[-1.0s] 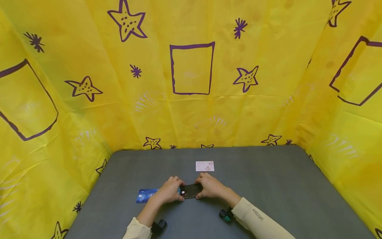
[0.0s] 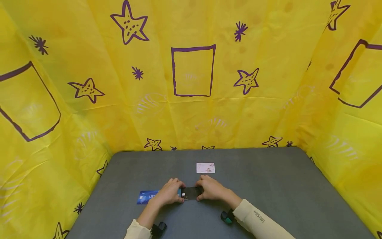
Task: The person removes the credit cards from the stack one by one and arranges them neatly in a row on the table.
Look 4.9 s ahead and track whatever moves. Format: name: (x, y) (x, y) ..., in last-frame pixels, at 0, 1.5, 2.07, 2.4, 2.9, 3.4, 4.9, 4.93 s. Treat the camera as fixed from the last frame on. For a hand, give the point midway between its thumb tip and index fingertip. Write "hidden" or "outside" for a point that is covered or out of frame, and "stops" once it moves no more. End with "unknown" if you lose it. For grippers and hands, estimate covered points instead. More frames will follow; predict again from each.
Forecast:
left hand: (182, 197) (193, 176) (197, 172) (198, 171) (199, 169) (200, 168) (199, 166) (199, 165)
right hand: (194, 196) (206, 172) (208, 169) (209, 169) (208, 170) (208, 171) (208, 167) (208, 167)

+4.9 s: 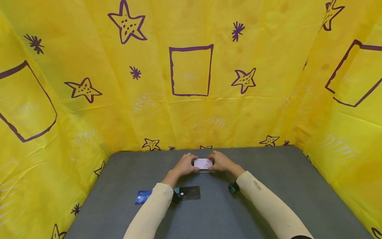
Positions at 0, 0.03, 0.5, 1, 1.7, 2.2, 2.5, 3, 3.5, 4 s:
pale pink floral credit card: (203, 163) (203, 163) (204, 160) (203, 159) (203, 158) (203, 157) (203, 159) (204, 163) (206, 170) (209, 180)
left hand: (197, 165) (197, 165) (197, 162) (196, 160) (195, 160) (195, 159) (195, 161) (195, 165) (197, 174) (200, 184)
right hand: (206, 166) (206, 166) (207, 163) (207, 161) (206, 161) (206, 159) (207, 161) (208, 165) (210, 173) (213, 183)

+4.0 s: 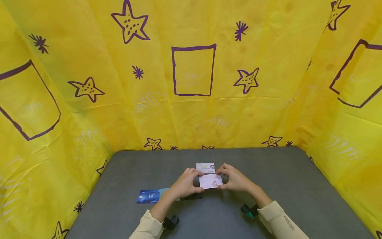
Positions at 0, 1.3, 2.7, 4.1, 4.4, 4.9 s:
pale pink floral credit card: (211, 181) (212, 191) stops
left hand: (202, 184) (203, 196) (202, 195) (198, 171) stops
right hand: (214, 184) (216, 194) (215, 193) (211, 171) stops

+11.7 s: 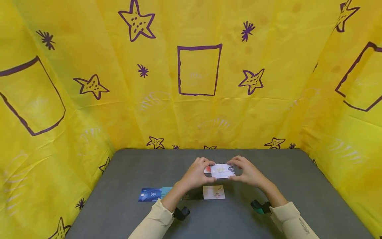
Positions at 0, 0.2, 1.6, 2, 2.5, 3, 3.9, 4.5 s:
white patterned credit card: (223, 171) (225, 173) (235, 190) stops
left hand: (214, 174) (217, 177) (227, 194) (226, 194) (226, 195) (225, 195) (213, 179) (203, 173)
right hand: (226, 173) (229, 176) (239, 192) (239, 194) (239, 195) (237, 193) (224, 176) (218, 173)

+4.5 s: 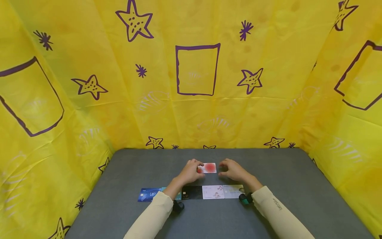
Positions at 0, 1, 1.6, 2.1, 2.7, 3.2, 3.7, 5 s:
right hand: (217, 172) (210, 170) (210, 171) (211, 170) (210, 170) (210, 171) (212, 171) (210, 166)

